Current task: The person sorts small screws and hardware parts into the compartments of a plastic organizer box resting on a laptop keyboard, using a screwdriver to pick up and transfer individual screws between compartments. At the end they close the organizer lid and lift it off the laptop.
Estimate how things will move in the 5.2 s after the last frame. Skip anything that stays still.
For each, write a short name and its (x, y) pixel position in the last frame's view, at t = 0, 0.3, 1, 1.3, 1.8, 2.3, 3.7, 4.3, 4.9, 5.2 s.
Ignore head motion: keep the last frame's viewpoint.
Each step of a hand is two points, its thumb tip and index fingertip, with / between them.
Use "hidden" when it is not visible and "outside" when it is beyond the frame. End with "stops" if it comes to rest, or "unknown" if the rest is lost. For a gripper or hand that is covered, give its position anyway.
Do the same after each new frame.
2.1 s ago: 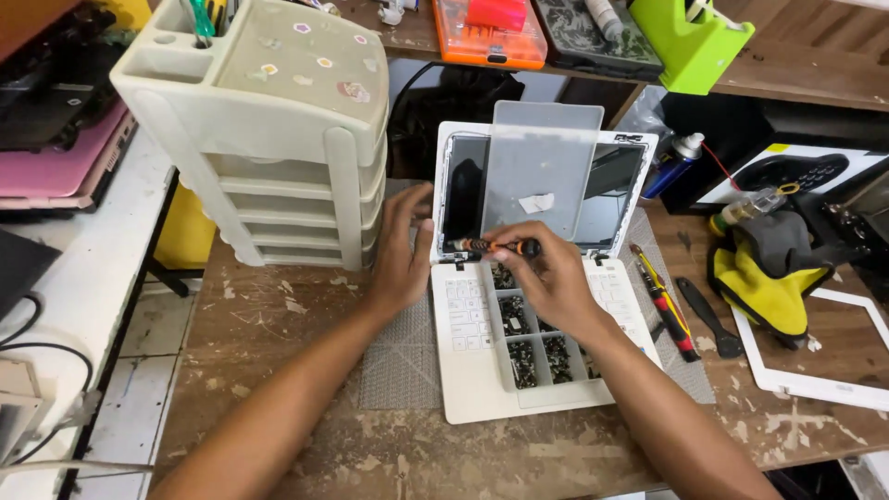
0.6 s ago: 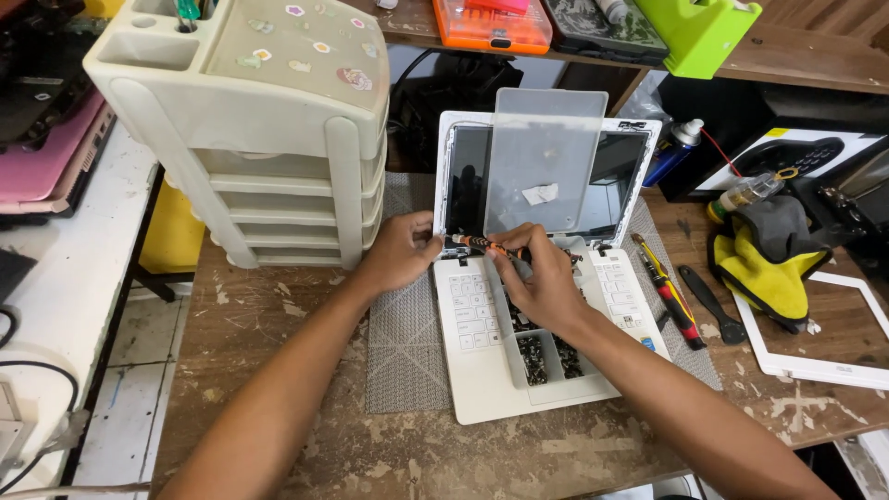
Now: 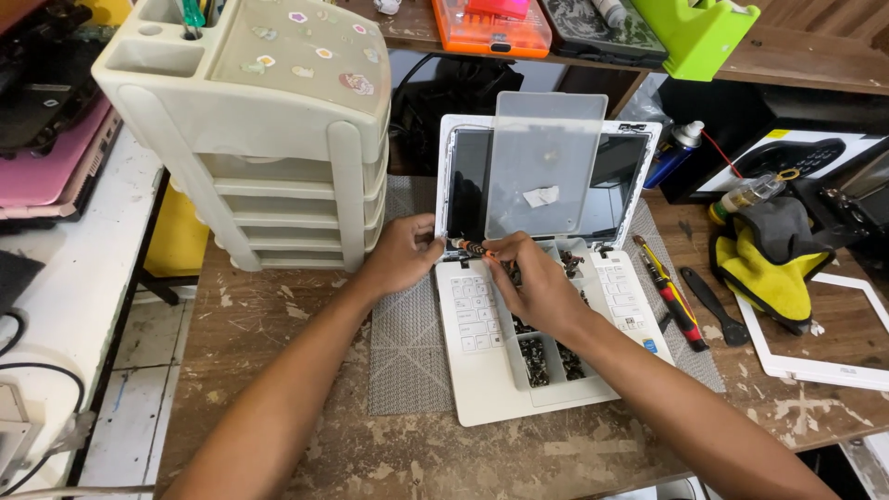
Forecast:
orange and black precision screwdriver: (483, 253) (481, 257) (461, 260) (462, 257) (463, 255) hidden hidden hidden hidden hidden
right hand: (488, 260)/(499, 259) (482, 264)/(491, 264) (459, 283)/(472, 286) (465, 274)/(478, 286) (468, 269)/(484, 279) (461, 260)/(473, 279) (455, 260)/(461, 276) (457, 249)/(466, 258) (461, 266)/(459, 277) (456, 262)/(463, 264)

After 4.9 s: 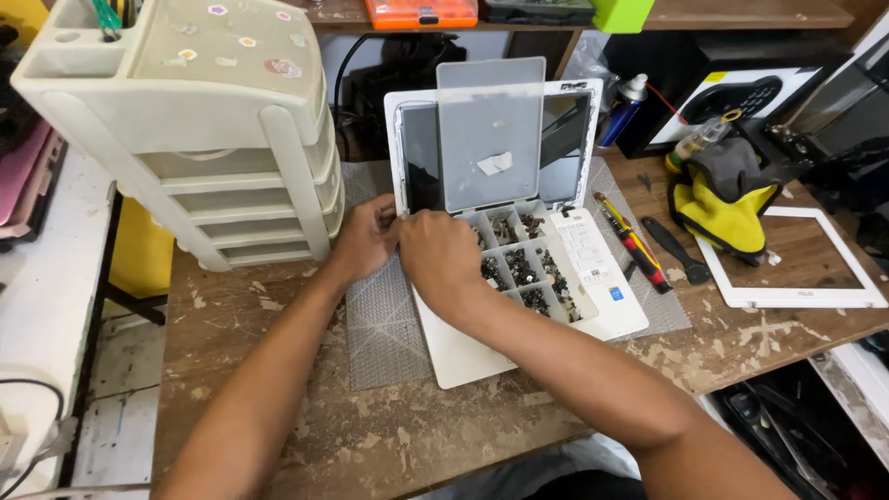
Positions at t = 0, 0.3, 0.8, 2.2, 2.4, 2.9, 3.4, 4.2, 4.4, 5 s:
orange and black precision screwdriver: hidden hidden hidden hidden hidden (545, 180) (587, 195) (635, 206) (639, 213) (627, 229)
left hand: (404, 216)/(416, 207) (406, 213)/(418, 202) (405, 217)/(417, 206) (412, 230)/(415, 211) (419, 232)/(420, 207) (409, 213)/(408, 202) (416, 203)/(405, 168) (556, 282)/(569, 294) (560, 286)/(567, 300) (555, 292)/(561, 308)
right hand: (424, 237)/(423, 248) (417, 233)/(424, 234) (421, 232)/(427, 234) (419, 232)/(419, 232) (415, 236)/(415, 247) (551, 192)/(550, 181) (569, 203)/(572, 192) (645, 182)/(625, 202) (653, 191)/(630, 215) (619, 219)/(615, 234)

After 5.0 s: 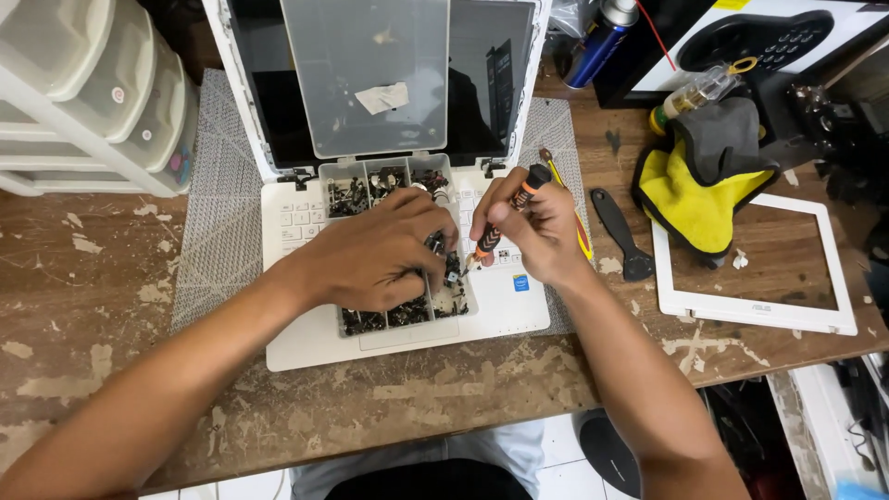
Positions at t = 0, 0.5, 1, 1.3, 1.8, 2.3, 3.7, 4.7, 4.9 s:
orange and black precision screwdriver: (504, 219) (506, 217) (500, 226) (498, 229) (482, 240) (509, 218) (490, 229) (476, 225) (475, 225)
left hand: (410, 284)/(424, 299) (411, 280)/(435, 291) (413, 280)/(432, 293) (416, 283)/(422, 298) (406, 262)/(431, 274) (419, 268)/(437, 268) (417, 264)/(432, 257) (413, 261)/(429, 257) (417, 259)/(424, 261)
right hand: (492, 205)/(492, 222) (493, 201)/(493, 221) (479, 213)/(483, 231) (476, 220)/(481, 239) (452, 238)/(463, 250) (487, 199)/(489, 219) (467, 212)/(475, 233) (452, 214)/(458, 230) (450, 214)/(456, 231)

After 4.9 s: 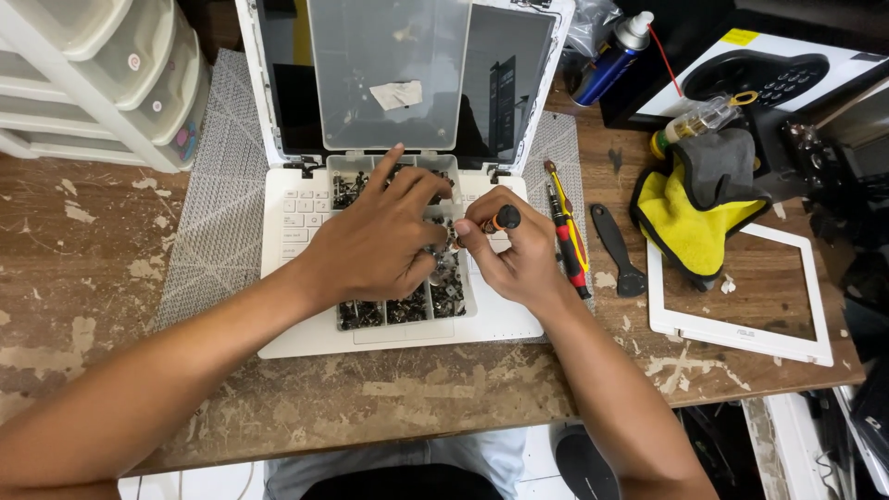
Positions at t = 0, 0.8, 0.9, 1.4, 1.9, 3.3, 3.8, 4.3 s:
orange and black precision screwdriver: (483, 226) (509, 234) (508, 234) (503, 232) (485, 227) (515, 195) stops
left hand: (422, 256)/(427, 259) (419, 255)/(446, 242) (416, 255)/(448, 246) (418, 258)/(444, 257) (418, 252)/(436, 249) (443, 250)/(443, 241) (443, 245)/(442, 241) (440, 232)/(437, 230)
right hand: (460, 213)/(465, 231) (490, 217)/(488, 227) (493, 216)/(489, 226) (485, 214)/(484, 226) (454, 220)/(460, 235) (534, 163)/(514, 175) (530, 170)/(514, 180) (517, 177)/(510, 185)

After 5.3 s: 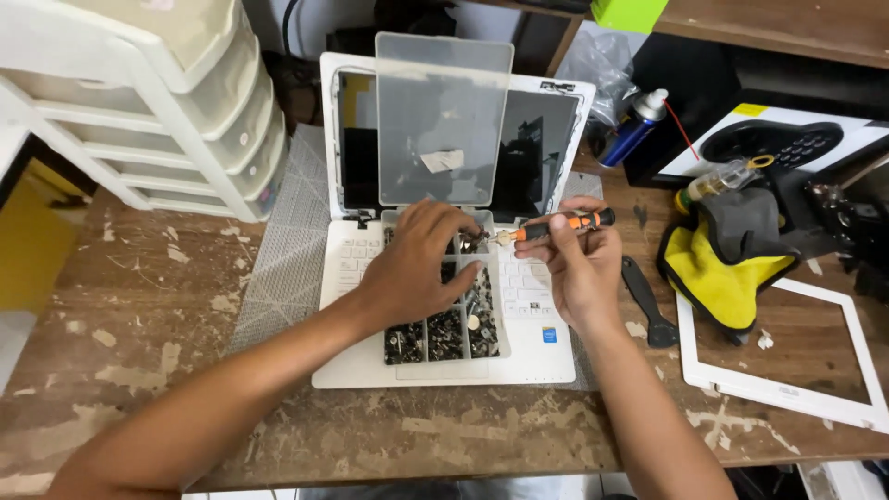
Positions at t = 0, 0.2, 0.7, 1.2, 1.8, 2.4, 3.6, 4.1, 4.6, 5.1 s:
orange and black precision screwdriver: (549, 228) (551, 224) (560, 224) (547, 228) (541, 232) (534, 250) (506, 280) (500, 286) stops
left hand: (474, 264)/(481, 235) (475, 267)/(482, 237) (475, 271)/(481, 250) (473, 246)/(479, 241) (466, 247)/(472, 251) (449, 256)/(445, 263) (385, 323)/(387, 308) (393, 307)/(424, 280) (376, 320)/(403, 306) (393, 308)/(414, 300)
right hand: (559, 219)/(566, 203) (570, 216)/(586, 191) (575, 217)/(592, 191) (556, 223)/(585, 198) (548, 224)/(574, 201) (541, 237)/(570, 203) (502, 277)/(540, 238) (492, 285)/(530, 248) stops

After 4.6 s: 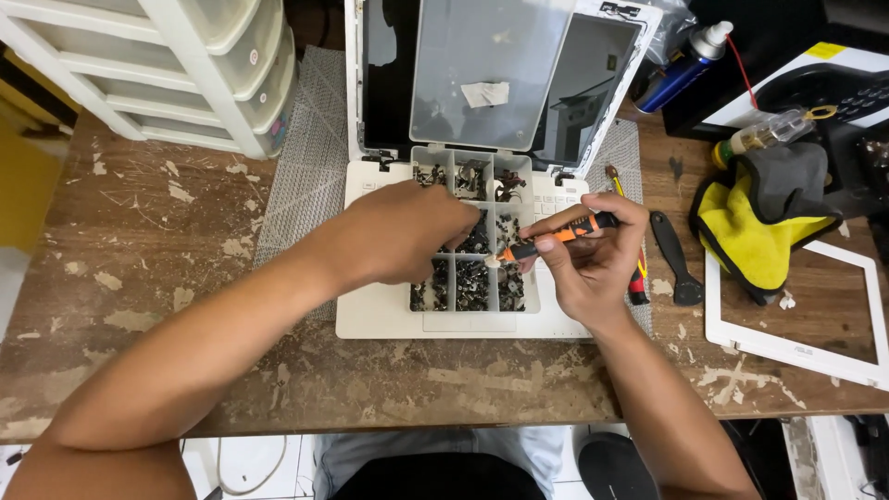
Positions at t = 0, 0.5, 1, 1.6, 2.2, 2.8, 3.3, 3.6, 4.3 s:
orange and black precision screwdriver: (553, 237) (550, 239) (550, 238) (520, 252) (453, 250) (460, 246) (528, 198) (540, 197) (549, 195)
left hand: (408, 270)/(436, 256) (423, 258)/(445, 250) (430, 257)/(447, 244) (431, 268)/(450, 246) (422, 271)/(446, 250) (420, 272)/(442, 251) (441, 286)/(451, 249) (475, 259)/(476, 265) (475, 241)/(468, 261)
right hand: (542, 235)/(588, 199) (542, 238)/(584, 202) (539, 237)/(583, 202) (508, 251)/(558, 209) (446, 268)/(459, 234) (446, 260)/(458, 210) (532, 187)/(578, 137) (550, 180)/(585, 141) (560, 178)/(597, 141)

